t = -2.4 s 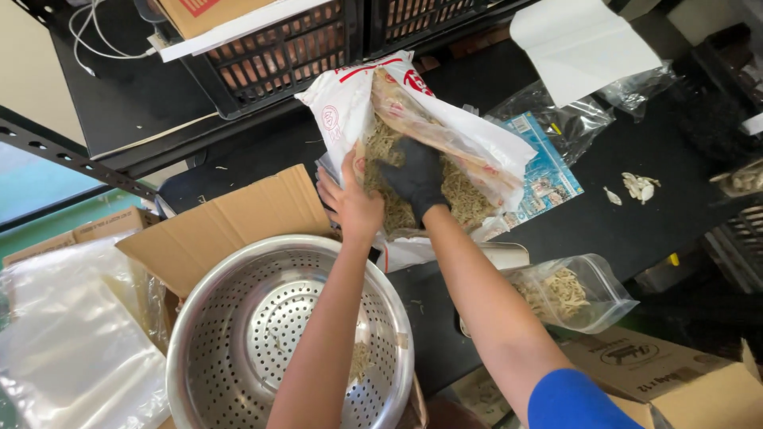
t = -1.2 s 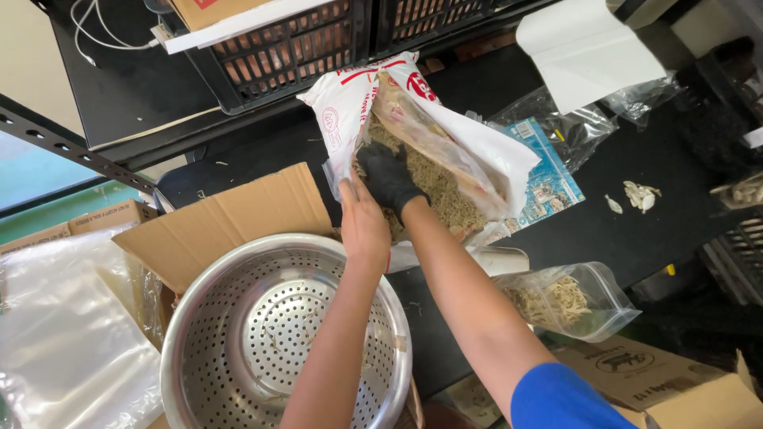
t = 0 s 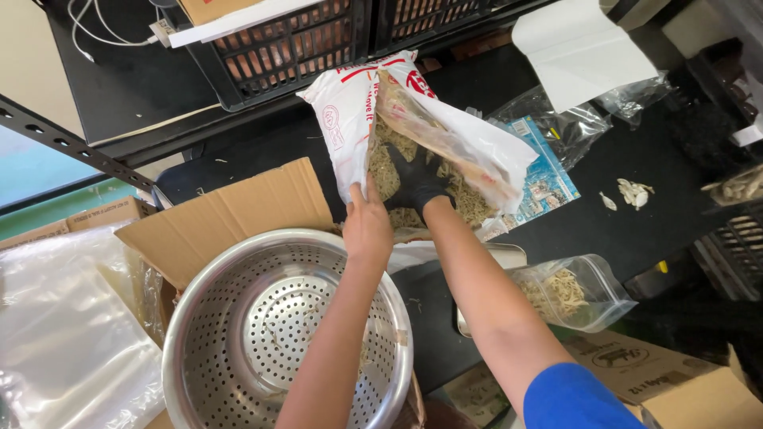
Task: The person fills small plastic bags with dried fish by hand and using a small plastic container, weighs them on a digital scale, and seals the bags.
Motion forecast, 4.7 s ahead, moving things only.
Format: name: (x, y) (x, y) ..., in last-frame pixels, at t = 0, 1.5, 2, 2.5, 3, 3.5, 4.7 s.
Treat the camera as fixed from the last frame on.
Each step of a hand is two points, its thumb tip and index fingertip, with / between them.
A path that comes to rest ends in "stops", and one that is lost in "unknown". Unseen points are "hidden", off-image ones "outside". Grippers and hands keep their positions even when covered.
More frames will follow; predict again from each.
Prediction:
handful of dried fish: hidden (412, 146) (404, 162) (295, 358) (317, 369) stops
left hand: (372, 222)/(366, 176) (359, 235)/(351, 191) (315, 305)/(298, 269) (264, 356)/(237, 325) (332, 297)/(314, 260) (385, 235)/(373, 203) (386, 257)/(375, 225)
right hand: (383, 207)/(389, 144) (409, 176)/(408, 140) (406, 224)/(393, 172) (310, 385)/(274, 322) (359, 298)/(333, 236) (374, 203)/(386, 147) (408, 183)/(424, 144)

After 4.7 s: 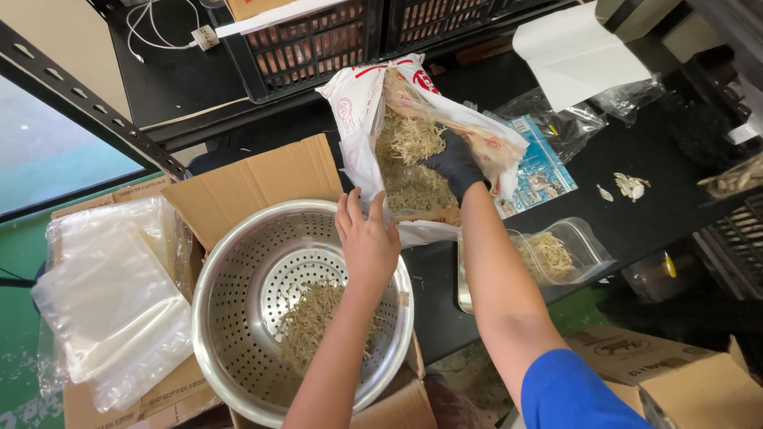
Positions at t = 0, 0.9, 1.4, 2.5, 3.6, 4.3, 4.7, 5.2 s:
clear plastic zip pouch of dried fish: (556, 253) (556, 253) (556, 253) (493, 279) (257, 298) (258, 309) (261, 300) (270, 309)
handful of dried fish: (414, 139) (317, 313) hidden hidden hidden hidden hidden hidden
handful of dried fish: hidden hidden hidden hidden (330, 307) (271, 283) (255, 281) hidden
left hand: (390, 226)/(381, 198) (290, 306)/(273, 277) (352, 288)/(335, 254) (433, 207)/(426, 224) (218, 268)/(221, 282) (215, 279)/(224, 293) (225, 276)/(225, 278) (227, 277)/(229, 279)
right hand: (412, 169)/(427, 134) (301, 333)/(311, 268) (339, 291)/(340, 250) (589, 333)/(574, 305) (349, 308)/(305, 278) (255, 279)/(231, 252) (270, 287)/(246, 255) (253, 284)/(244, 267)

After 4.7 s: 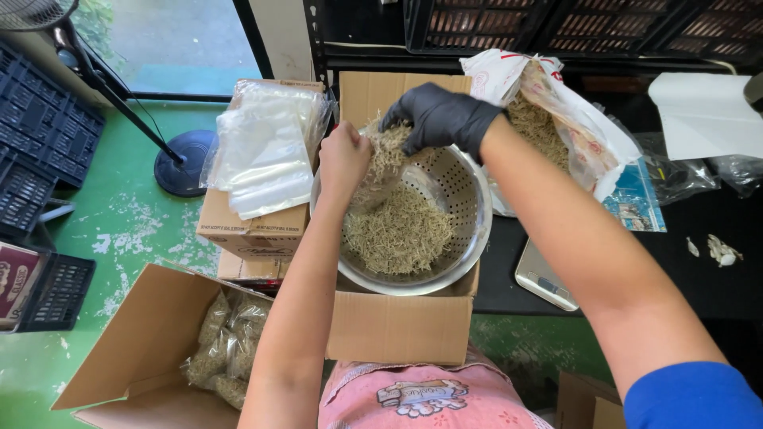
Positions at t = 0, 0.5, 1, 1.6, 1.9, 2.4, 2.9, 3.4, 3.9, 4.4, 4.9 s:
clear plastic zip pouch of dried fish: (377, 173) (380, 183) (374, 184) (373, 184) (375, 169) (387, 161) (390, 166) (391, 172) (386, 169) (390, 187) (377, 168)
handful of dried fish: hidden hidden hidden hidden hidden (421, 234) (423, 234) (434, 139) (406, 156) hidden hidden
left hand: (361, 143)/(358, 146) (363, 144)/(361, 148) (355, 147)/(354, 153) (357, 147)/(356, 153) (357, 144)/(354, 148) (367, 136)/(366, 142) (365, 138)/(365, 146) (373, 147)/(374, 157) (369, 144)/(367, 148) (387, 153)/(385, 157) (357, 136)/(355, 142)
right hand: (399, 154)/(388, 128) (379, 157)/(374, 145) (377, 170)/(372, 164) (379, 172)/(368, 167) (433, 163)/(433, 160) (420, 225)/(415, 206) (431, 245)/(421, 215) (431, 151)/(424, 124) (421, 178)/(421, 137) (392, 182)/(395, 155) (423, 224)/(419, 184)

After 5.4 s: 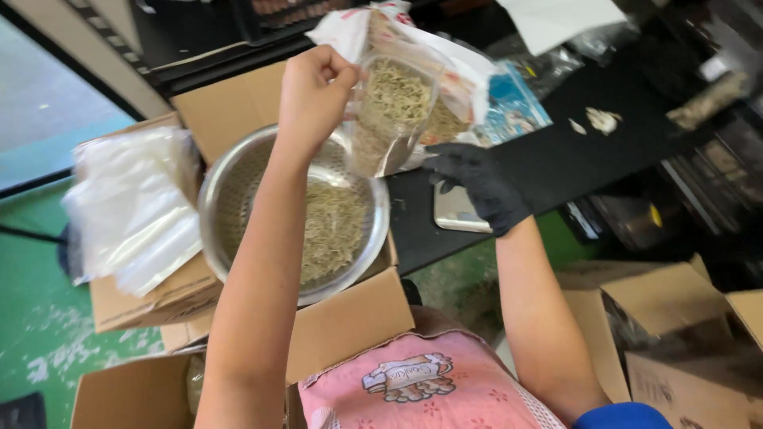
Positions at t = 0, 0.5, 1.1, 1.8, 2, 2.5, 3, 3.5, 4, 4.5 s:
clear plastic zip pouch of dried fish: (391, 113) (470, 166) (471, 165) (454, 109) (451, 114) (477, 133) (490, 153) (474, 166) (478, 170) (464, 179)
left hand: (351, 73)/(359, 82) (471, 129)/(469, 132) (477, 126)/(470, 130) (429, 72)/(428, 83) (425, 75)/(424, 87) (457, 89)/(457, 99) (482, 107)/(475, 118) (472, 127)/(463, 136) (493, 130)/(476, 122) (474, 139)/(472, 142)
right hand: (433, 164)/(427, 153) (539, 174)/(540, 163) (521, 188)/(524, 192) (448, 215)/(480, 181) (448, 217)/(488, 189) (446, 217)/(479, 182) (543, 146)/(547, 131) (524, 157)/(524, 158) (574, 147)/(588, 124) (478, 142)/(482, 127)

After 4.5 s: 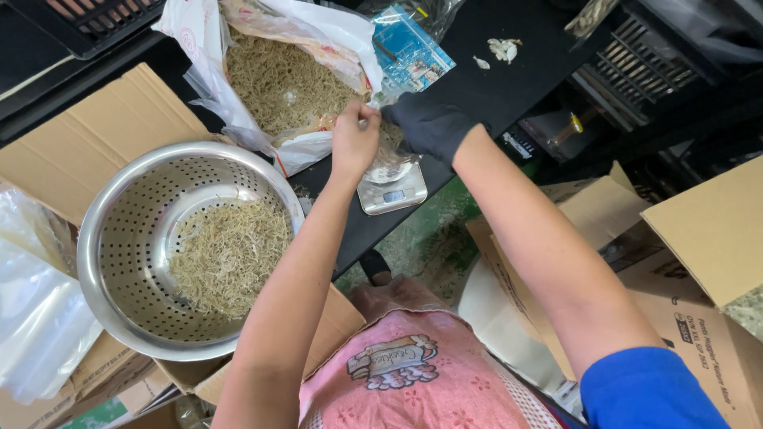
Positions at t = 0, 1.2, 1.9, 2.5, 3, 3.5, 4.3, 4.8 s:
clear plastic zip pouch of dried fish: (391, 145) (402, 129) (398, 133) (398, 133) (398, 133) (396, 141) (403, 132) (399, 133)
small clump of dried fish: hidden (410, 110) (424, 87) (268, 137) hidden hidden hidden hidden
left hand: (378, 113)/(378, 116) (384, 122)/(384, 99) (368, 88)/(381, 70) (221, 144)/(244, 129) (154, 191)/(169, 167) (384, 110)/(373, 106) (368, 101)/(368, 95) (225, 120)/(222, 103)
right hand: (380, 118)/(380, 99) (406, 105)/(410, 81) (429, 73)/(429, 47) (261, 127)/(253, 96) (251, 157)/(232, 122) (408, 139)/(392, 113) (408, 94)/(407, 78) (267, 176)/(256, 167)

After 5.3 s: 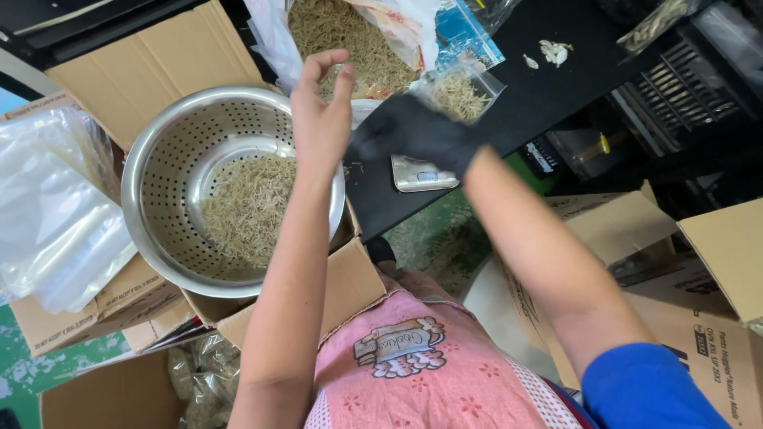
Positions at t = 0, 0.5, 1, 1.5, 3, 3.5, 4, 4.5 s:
clear plastic zip pouch of dried fish: (457, 98) (457, 98) (457, 98) (457, 98) (438, 112) (443, 116) (446, 92) (416, 101)
left hand: (345, 70)/(347, 60) (271, 151)/(276, 144) (278, 132)/(285, 125) (294, 122)/(301, 114) (441, 117)/(432, 89) (458, 117)/(451, 62) (429, 50)/(422, 71) (410, 57)/(413, 63)
right hand: (361, 154)/(353, 144) (290, 191)/(288, 184) (308, 192)/(306, 162) (312, 175)/(310, 157) (431, 123)/(432, 118) (465, 80)/(464, 79) (460, 30)/outside (404, 42)/(403, 34)

